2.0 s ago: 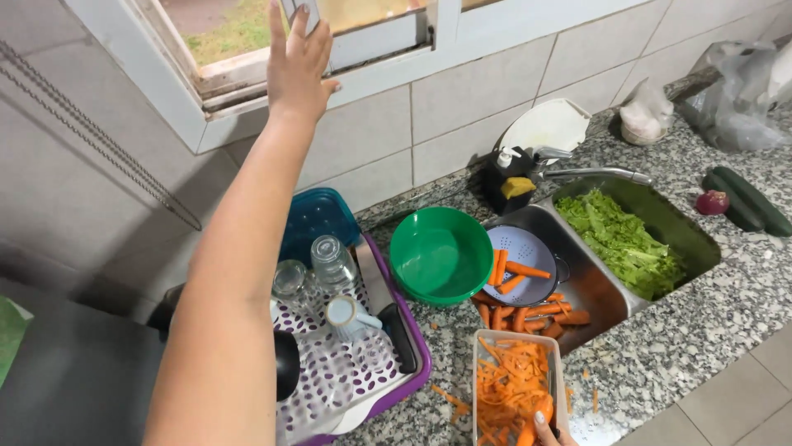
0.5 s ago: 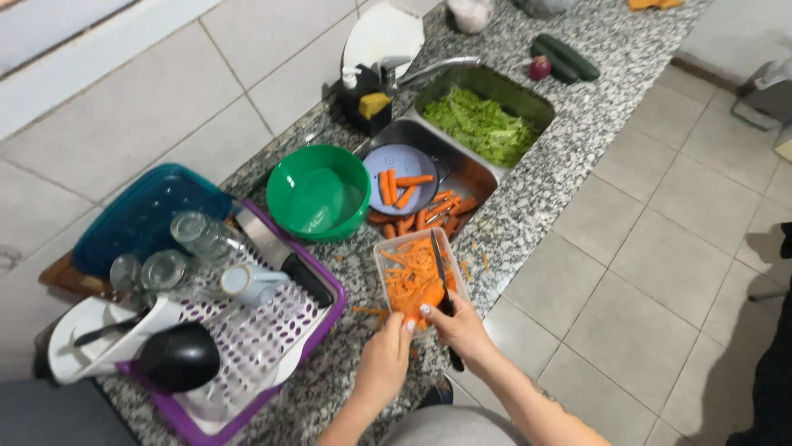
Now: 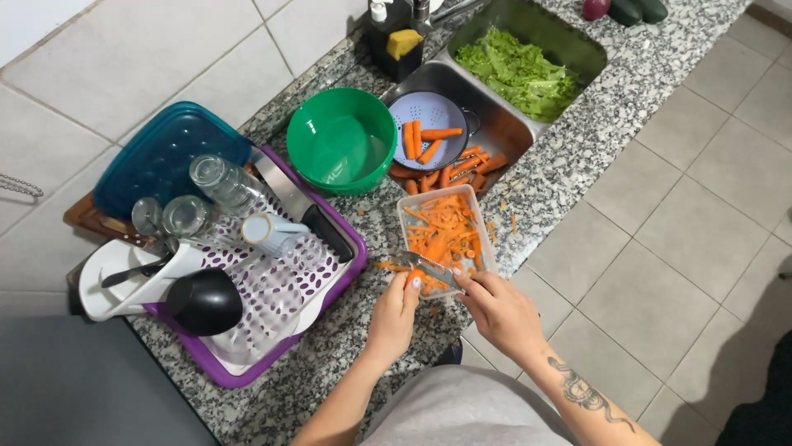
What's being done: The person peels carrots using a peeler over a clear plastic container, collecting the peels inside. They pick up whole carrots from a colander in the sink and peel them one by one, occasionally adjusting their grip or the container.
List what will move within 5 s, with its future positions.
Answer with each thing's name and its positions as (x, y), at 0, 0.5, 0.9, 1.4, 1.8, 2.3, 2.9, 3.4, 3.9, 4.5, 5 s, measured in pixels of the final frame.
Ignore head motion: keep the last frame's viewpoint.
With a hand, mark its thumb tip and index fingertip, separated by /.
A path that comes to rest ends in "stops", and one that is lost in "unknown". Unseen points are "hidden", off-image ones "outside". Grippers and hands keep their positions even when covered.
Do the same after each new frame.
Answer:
small black-handled knife: (453, 280) (461, 271) (460, 275) (465, 260) (459, 279) (469, 249) (478, 252) (463, 273) (456, 258) (466, 273) (458, 257)
thick carrot: (415, 278) (417, 277) (413, 282) (433, 293) (419, 283) (426, 275) (425, 278) (420, 284) (435, 284) (422, 289) (433, 287)
left hand: (414, 279)/(420, 284) (409, 292)/(416, 298) (406, 287)/(419, 302) (424, 294)/(439, 316) (417, 286)/(423, 291) (415, 292)/(420, 302) (413, 288)/(426, 306) (414, 283)/(427, 303) (426, 294)/(442, 300) (413, 286)/(426, 310) (427, 294)/(443, 303)
right hand: (463, 297)/(457, 281) (473, 285)/(465, 269) (464, 293)/(456, 272) (453, 266)/(440, 256) (463, 296)/(452, 268) (480, 266)/(472, 249) (494, 267)/(478, 243) (468, 282)/(456, 262) (440, 268)/(434, 269) (478, 286)/(462, 259) (446, 268)/(441, 270)

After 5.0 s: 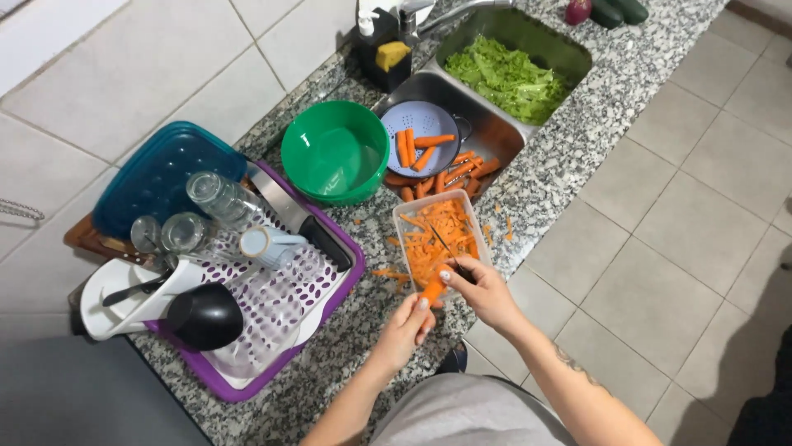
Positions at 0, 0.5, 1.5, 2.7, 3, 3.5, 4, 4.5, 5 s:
clear plastic container with carrot peels: (442, 244) (442, 244) (442, 244) (442, 244) (442, 244) (442, 244) (442, 244) (472, 247) (609, 319)
small black-handled knife: (454, 261) (474, 261) (450, 288) (444, 274) (452, 263) (451, 263) (494, 193) (511, 234) (662, 330)
thick carrot: (431, 292) (428, 280) (440, 323) (421, 283) (414, 277) (428, 279) (416, 152) stops
left hand: (425, 300)/(442, 308) (417, 295)/(429, 308) (427, 316)/(449, 330) (427, 283)/(415, 271) (409, 276)/(404, 268) (415, 274)/(417, 269) (371, 316)/(366, 297) (412, 264)/(387, 239) (497, 242)/(490, 213)
right hand: (443, 273)/(438, 275) (484, 274)/(470, 253) (451, 326)/(463, 300) (433, 266)/(433, 282) (429, 269)/(432, 263) (431, 271)/(429, 264) (474, 206)/(491, 194) (515, 245)/(513, 240) (651, 337)/(659, 362)

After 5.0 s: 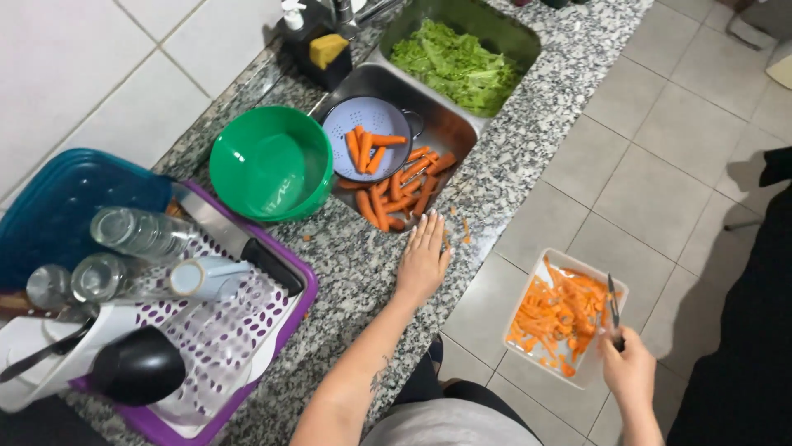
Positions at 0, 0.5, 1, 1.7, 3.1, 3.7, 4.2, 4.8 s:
clear plastic container with carrot peels: (564, 316) (497, 320) (472, 340) (517, 351) hidden (324, 362) stops
small black-handled knife: (615, 322) (540, 323) (512, 336) (566, 355) (432, 379) (391, 324) (389, 323) (392, 310)
slender carrot: hidden hidden hidden hidden hidden (356, 357) (367, 350) (352, 339)
left hand: (450, 248)/(441, 218) (429, 311)/(452, 290) (384, 287)/(384, 269) (483, 344)/(499, 326) (269, 343)/(264, 340) (353, 375)/(349, 351) (359, 369)/(353, 345) (353, 329)/(342, 308)
right hand: (604, 330)/(613, 354) (535, 333)/(536, 341) (506, 350)/(510, 348) (556, 369)/(560, 375) (420, 399)/(425, 381) (378, 357)/(402, 345) (378, 343)/(394, 336) (386, 308)/(399, 327)

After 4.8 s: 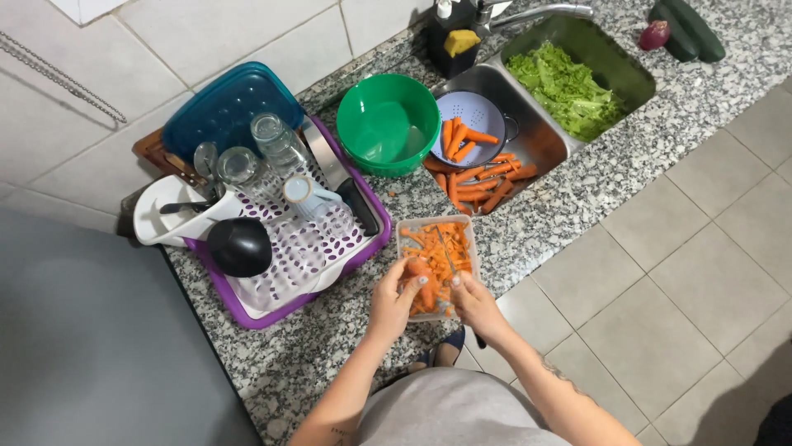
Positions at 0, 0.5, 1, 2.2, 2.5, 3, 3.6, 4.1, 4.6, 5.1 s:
small black-handled knife: (457, 276) (458, 279) (449, 289) (458, 284) (487, 267) (449, 297) (491, 264) (462, 294) (473, 286) (459, 303)
slender carrot: (422, 282) (443, 291) (419, 293) (424, 300) (416, 293) (421, 273) (417, 277) (419, 279) (424, 283) (430, 278)
left hand: (428, 273)/(419, 256) (440, 289)/(445, 287) (424, 297)/(416, 284) (422, 309)/(430, 315) (422, 317)/(423, 313) (410, 288)/(425, 298) (413, 289)/(420, 298) (419, 290)/(424, 295) (422, 295)/(422, 298) (421, 293)/(426, 305)
right hand: (452, 272)/(458, 292) (442, 297)/(459, 288) (424, 275)/(432, 301) (462, 301)/(467, 287) (476, 277)/(487, 267) (457, 316)/(455, 296) (479, 278)/(494, 262) (464, 310)/(464, 288) (476, 303)/(473, 284) (465, 318)/(462, 301)

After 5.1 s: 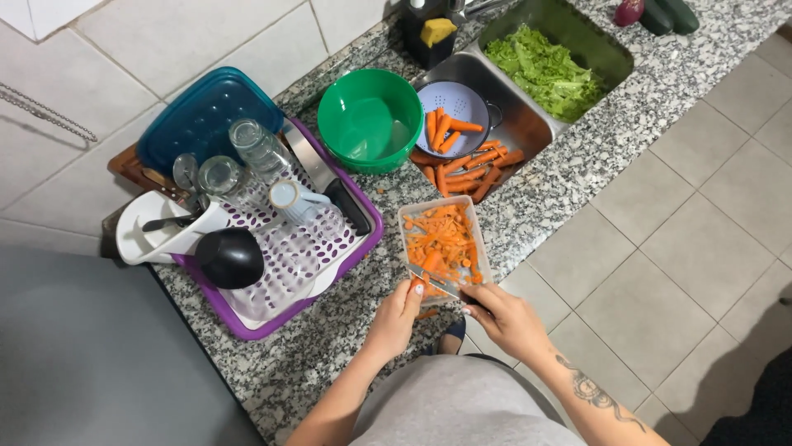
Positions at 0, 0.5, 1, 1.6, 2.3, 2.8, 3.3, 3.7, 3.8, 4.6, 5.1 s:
small black-handled knife: (457, 294) (468, 286) (475, 258) (446, 293) (464, 278) (466, 264) (451, 253) (465, 269) (479, 252) (455, 253) (465, 271)
left hand: (418, 287)/(423, 299) (411, 282)/(428, 297) (426, 289)/(438, 306) (412, 287)/(414, 295) (409, 286)/(424, 301) (410, 290)/(421, 299) (419, 291)/(427, 301) (418, 293)/(420, 315) (417, 298)/(418, 319) (428, 298)/(428, 305) (415, 294)/(418, 308)
right hand: (464, 309)/(459, 291) (468, 297)/(466, 280) (466, 261)/(462, 265) (456, 309)/(447, 284) (466, 292)/(469, 277) (468, 275)/(468, 264) (447, 260)/(446, 250) (471, 281)/(465, 263) (484, 263)/(480, 249) (440, 257)/(449, 276) (468, 282)/(464, 264)

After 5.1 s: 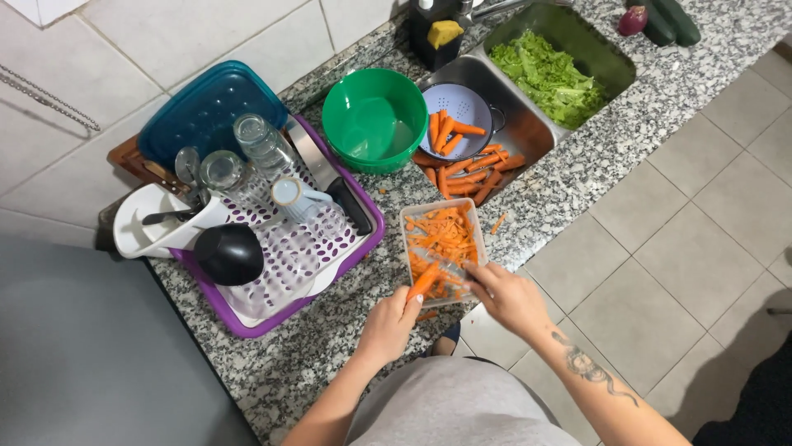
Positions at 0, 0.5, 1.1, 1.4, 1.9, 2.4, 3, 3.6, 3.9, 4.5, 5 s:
small black-handled knife: (467, 275) (448, 295) (461, 273) (460, 265) (513, 227) (510, 221) (464, 261) (461, 271) (450, 292) (477, 256) (481, 256)
slender carrot: (422, 282) (419, 271) (419, 283) (433, 296) (384, 275) (414, 329) (428, 271) (413, 270) (420, 272) (412, 272) (423, 278)
left hand: (416, 297)/(418, 311) (414, 292)/(419, 310) (411, 293)/(415, 313) (431, 305)/(426, 312) (395, 284)/(397, 277) (414, 334)/(418, 323) (438, 282)/(426, 285) (415, 279)/(413, 273) (411, 292)/(417, 293) (410, 291)/(423, 292) (409, 291)/(431, 300)
right hand: (469, 286)/(465, 268) (454, 304)/(449, 285) (463, 286)/(460, 272) (458, 266)/(449, 263) (497, 238)/(497, 232) (508, 232)/(518, 230) (442, 267)/(444, 253) (464, 284)/(462, 264) (460, 303)/(453, 287) (479, 268)/(478, 253) (482, 257)/(475, 254)

